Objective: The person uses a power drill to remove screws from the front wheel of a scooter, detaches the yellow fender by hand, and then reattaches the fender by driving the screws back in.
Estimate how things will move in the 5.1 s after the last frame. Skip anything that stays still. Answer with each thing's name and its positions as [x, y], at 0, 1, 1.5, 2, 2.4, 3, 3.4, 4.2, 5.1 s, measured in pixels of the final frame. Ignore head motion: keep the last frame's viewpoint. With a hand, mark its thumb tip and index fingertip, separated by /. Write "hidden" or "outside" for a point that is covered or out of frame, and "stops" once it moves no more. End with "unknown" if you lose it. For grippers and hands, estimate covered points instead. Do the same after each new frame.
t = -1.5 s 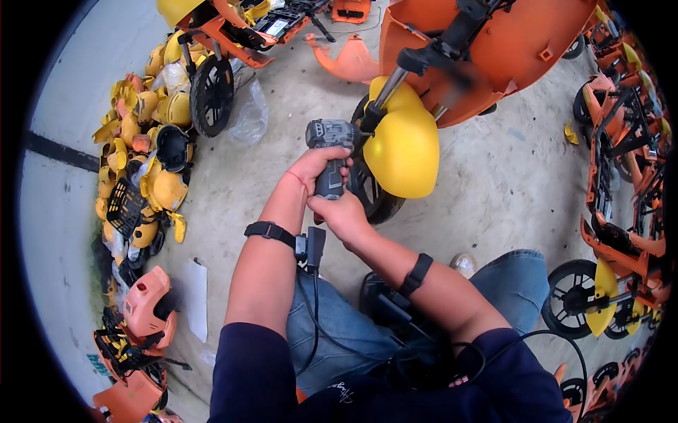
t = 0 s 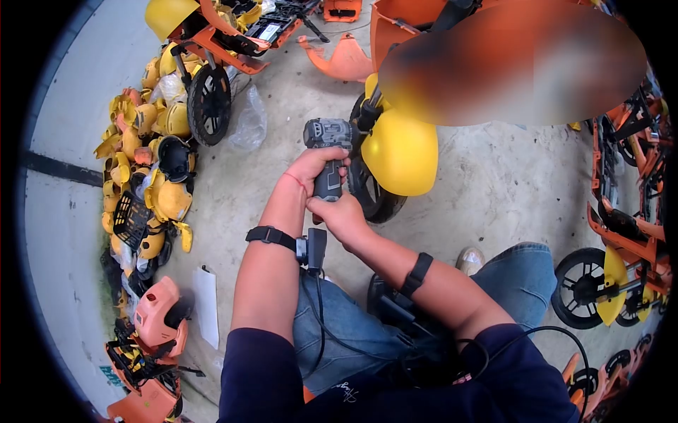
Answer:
gray cordless power drill: [329, 148] [329, 148] [328, 149] [327, 152] [327, 151] [292, 155] [300, 158] stops
left hand: [346, 152]/[345, 154] [346, 153]/[345, 154] [345, 155]/[345, 156] [343, 161]/[343, 160] [344, 157]/[346, 154] [307, 149]/[312, 148] [315, 155]/[319, 153] [318, 159]/[321, 158] [315, 163]/[317, 163]
right hand: [311, 202]/[317, 211] [308, 201]/[314, 205] [306, 204]/[313, 205] [305, 207]/[314, 200] [304, 206]/[313, 203] [420, 176]/[404, 185] [426, 177]/[413, 184] [448, 171]/[435, 175] [373, 197]/[388, 185]

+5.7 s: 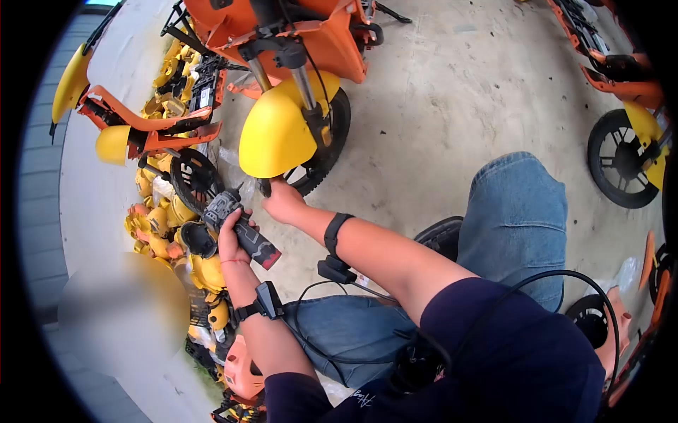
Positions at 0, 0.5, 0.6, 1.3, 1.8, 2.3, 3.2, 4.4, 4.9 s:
gray cordless power drill: [234, 219] [227, 221] [223, 214] [264, 229] [263, 235] [270, 225] [299, 183] [348, 163] [347, 164]
black scooter front wheel: [320, 146] [324, 129] stops
small dark screw: hidden hidden hidden [287, 164] [282, 175] [286, 168] [271, 143] hidden hidden
left hand: [238, 210]/[242, 209] [233, 204]/[235, 202] [229, 202]/[230, 197] [287, 222]/[277, 208] [284, 231]/[276, 218] [292, 220]/[286, 208] [326, 193]/[268, 169] [266, 164]/[266, 161] [266, 165]/[266, 161]
right hand: [264, 201]/[270, 173] [324, 172]/[322, 173] [335, 169]/[332, 167] [295, 160]/[287, 158] [287, 171]/[278, 169] [292, 163]/[283, 161] [305, 223]/[290, 185] [337, 180]/[329, 165] [336, 182]/[328, 168]

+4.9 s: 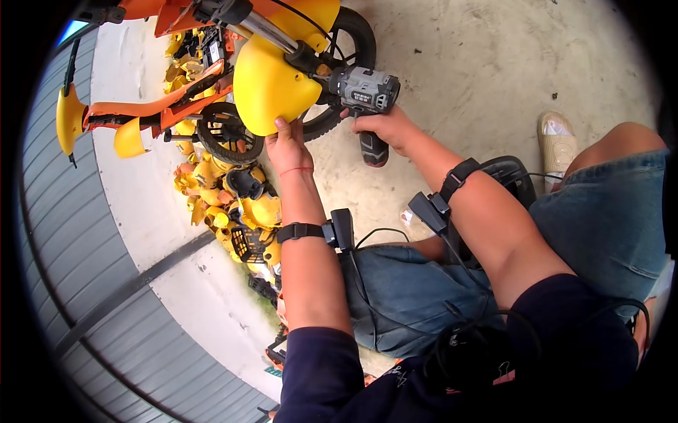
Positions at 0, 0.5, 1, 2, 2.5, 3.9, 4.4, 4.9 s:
gray cordless power drill: [368, 102] [365, 101] [366, 98] [371, 98] [352, 90] [335, 106] [337, 104] [343, 101]
left hand: [275, 118]/[276, 111] [268, 118]/[268, 112] [260, 119]/[261, 115] [287, 115]/[298, 116] [284, 107]/[294, 122] [278, 117]/[288, 132] stops
right hand: [355, 127]/[345, 109] [356, 125]/[346, 112] [357, 122]/[345, 109] [358, 119]/[350, 111] [339, 108]/[343, 105] [323, 120]/[325, 111] [324, 119]/[327, 112] [332, 117]/[334, 115]

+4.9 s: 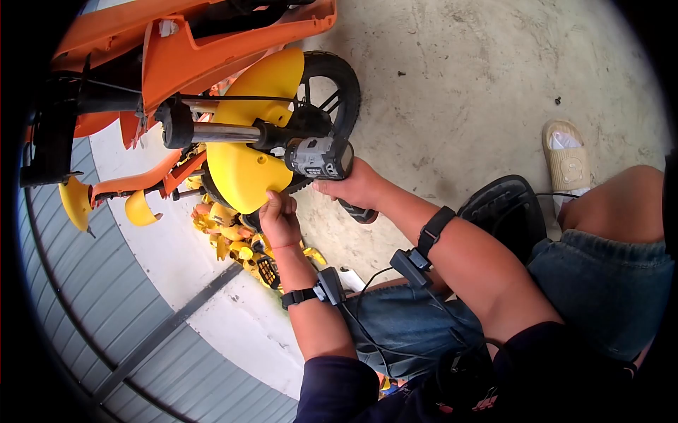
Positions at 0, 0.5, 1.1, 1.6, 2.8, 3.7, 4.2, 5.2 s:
gray cordless power drill: [324, 165] [322, 162] [320, 168] [322, 169] [342, 168] [332, 177] [329, 173] [332, 164]
left hand: [268, 189]/[280, 201] [267, 189]/[279, 201] [267, 189]/[277, 204] [267, 192]/[279, 201] [274, 189]/[288, 189] [262, 189]/[266, 178] [263, 186]/[267, 177] [264, 182]/[267, 171]
right hand: [316, 187]/[319, 180] [314, 185]/[320, 182] [311, 190]/[316, 185] [310, 189]/[313, 182] [334, 196]/[321, 179] [329, 207]/[318, 191] [327, 203]/[315, 187] [322, 189]/[315, 173]

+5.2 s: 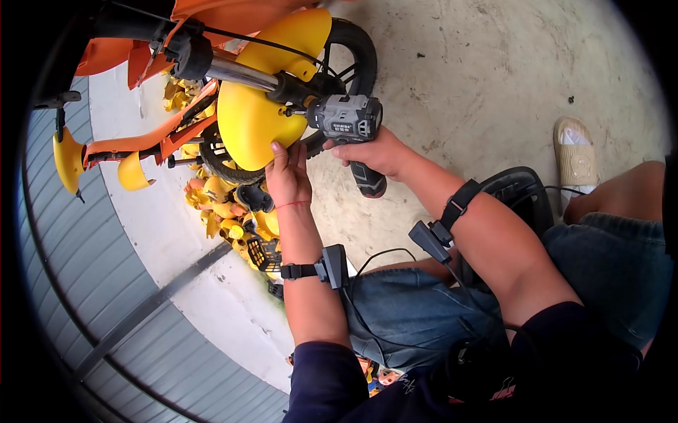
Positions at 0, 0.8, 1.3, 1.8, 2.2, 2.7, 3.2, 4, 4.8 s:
gray cordless power drill: [350, 127] [335, 128] [323, 139] stops
right hand: [336, 152]/[329, 136] [330, 154]/[331, 132] [338, 148]/[333, 129] [337, 148]/[335, 127] [339, 148]/[336, 127] [346, 144]/[336, 127] stops

